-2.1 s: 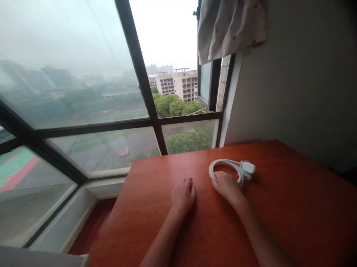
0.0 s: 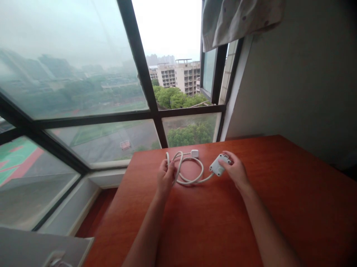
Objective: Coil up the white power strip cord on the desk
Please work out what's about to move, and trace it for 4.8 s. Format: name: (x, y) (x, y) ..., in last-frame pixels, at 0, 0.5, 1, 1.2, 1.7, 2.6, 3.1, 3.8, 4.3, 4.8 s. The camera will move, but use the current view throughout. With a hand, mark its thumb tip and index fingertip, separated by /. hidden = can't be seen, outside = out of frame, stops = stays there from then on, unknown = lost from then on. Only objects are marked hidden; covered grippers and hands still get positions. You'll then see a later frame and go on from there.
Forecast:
white power strip with cord: (200, 168) (193, 170) (196, 170) (190, 169) (193, 173) (196, 171) (193, 172) (200, 177) (200, 171) (196, 176)
left hand: (175, 162)/(174, 167) (147, 159)/(152, 159) (155, 164)/(158, 164) (168, 163)/(172, 162) (187, 169)/(192, 168) (154, 165)/(152, 162) (169, 168)/(174, 162) (179, 180)/(179, 179) (160, 164)/(161, 167) (167, 167)/(169, 162)
right hand: (220, 160)/(222, 152) (236, 160)/(237, 155) (231, 157)/(233, 154) (215, 163)/(220, 152) (208, 166)/(206, 160) (226, 156)/(221, 155) unknown

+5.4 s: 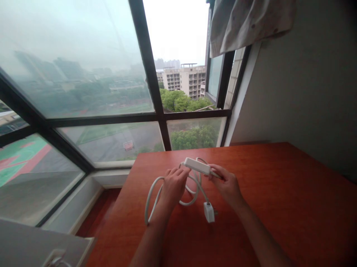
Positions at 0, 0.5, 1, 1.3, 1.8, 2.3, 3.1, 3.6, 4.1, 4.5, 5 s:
white power strip with cord: (192, 182) (193, 184) (185, 186) (184, 185) (187, 180) (188, 189) (184, 190) (189, 192) (183, 189) (185, 186) (191, 188)
left hand: (187, 177)/(192, 173) (196, 181)/(199, 181) unknown
right hand: (209, 175)/(208, 169) (198, 179)/(203, 179) (203, 178)/(203, 180) (216, 169)/(211, 164) (191, 190)/(189, 184) (201, 179)/(201, 178) (194, 175)/(196, 181) (197, 171)/(199, 176) (219, 179)/(215, 178) (219, 190)/(212, 184) (225, 196)/(215, 174)

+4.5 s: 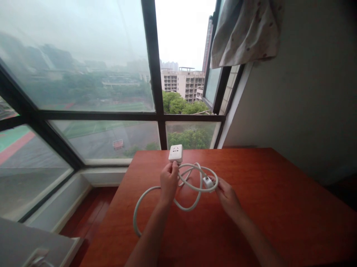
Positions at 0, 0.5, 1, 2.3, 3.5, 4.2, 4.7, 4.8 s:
white power strip with cord: (183, 181) (188, 183) (187, 182) (192, 177) (192, 171) (186, 170) (189, 170) (192, 171)
left hand: (177, 162)/(178, 173) (186, 167)/(187, 176) (185, 166)/(185, 176) (187, 176)/(179, 161) (151, 179)/(151, 182) (144, 168)/(145, 169) unknown
right hand: (213, 184)/(207, 180) (218, 189)/(210, 171) (212, 185)/(210, 169) (211, 188)/(209, 189) (241, 173)/(238, 172) (240, 173)/(238, 173) (257, 182)/(256, 181) (253, 183)/(252, 181)

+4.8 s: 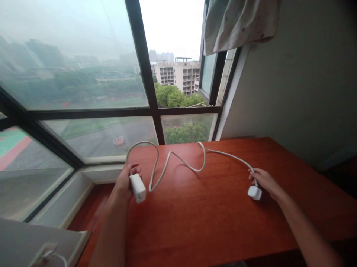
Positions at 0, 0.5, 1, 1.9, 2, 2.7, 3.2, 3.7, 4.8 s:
white power strip with cord: (189, 165) (179, 174) (190, 166) (199, 175) (199, 175) (188, 177) (187, 179) (188, 176) (194, 186)
left hand: (133, 166)/(137, 166) (144, 157)/(144, 144) (174, 146)/(175, 145) (212, 154)/(210, 156) (207, 150)/(205, 154) (191, 141)/(194, 142) (193, 150)/(201, 154) (183, 151)/(189, 146) (86, 168)/(83, 171)
right hand: (249, 173)/(248, 171) (247, 159)/(240, 155) (234, 147)/(229, 142) (192, 133)/(190, 136) (195, 136)/(193, 140) (195, 173)/(194, 144) (197, 166)/(192, 147) (204, 142)/(205, 143) (255, 150)/(261, 150)

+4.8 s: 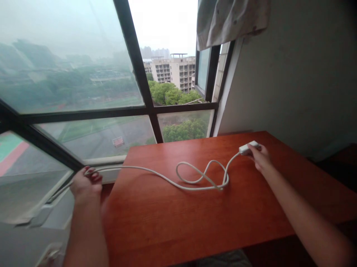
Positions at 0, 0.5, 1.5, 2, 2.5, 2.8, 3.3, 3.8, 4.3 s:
white power strip with cord: (192, 182) (193, 178) (196, 177) (192, 155) (193, 154) (206, 146) (207, 153) (199, 160) (191, 173)
left hand: (85, 169)/(82, 173) (139, 146)/(145, 146) (170, 175)/(171, 177) (151, 155)/(151, 154) (145, 131)/(147, 131) (161, 112)/(162, 117) (181, 141)/(178, 148) (208, 174)/(200, 165) (186, 171)/(184, 164)
right hand: (252, 144)/(257, 144) (224, 148)/(231, 141) (231, 171)/(226, 172) (247, 158)/(242, 155) (232, 169)/(225, 167) (214, 175)/(213, 178) (205, 174)/(208, 181) unknown

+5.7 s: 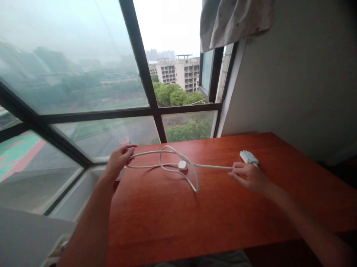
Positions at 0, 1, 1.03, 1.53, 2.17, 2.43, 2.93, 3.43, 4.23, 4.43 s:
white power strip with cord: (189, 163) (191, 160) (191, 160) (200, 162) (198, 154) (202, 159) (196, 166) (201, 180) (204, 179) (207, 177)
left hand: (138, 149)/(139, 148) (155, 172)/(163, 171) (156, 173)/(165, 170) (152, 199)/(171, 177) (163, 140)/(163, 130) (187, 141)/(178, 128) (196, 155)/(194, 136) (192, 160)/(194, 160) (198, 167)/(195, 173) (201, 168)/(198, 173)
right hand: (230, 175)/(233, 180) (225, 148)/(229, 151) (224, 147)/(228, 151) (223, 145)/(225, 150) (241, 130)/(235, 139) (220, 133)/(222, 141) (191, 151)/(201, 155) (192, 162)/(198, 167) (206, 162)/(211, 163) (209, 157)/(215, 159)

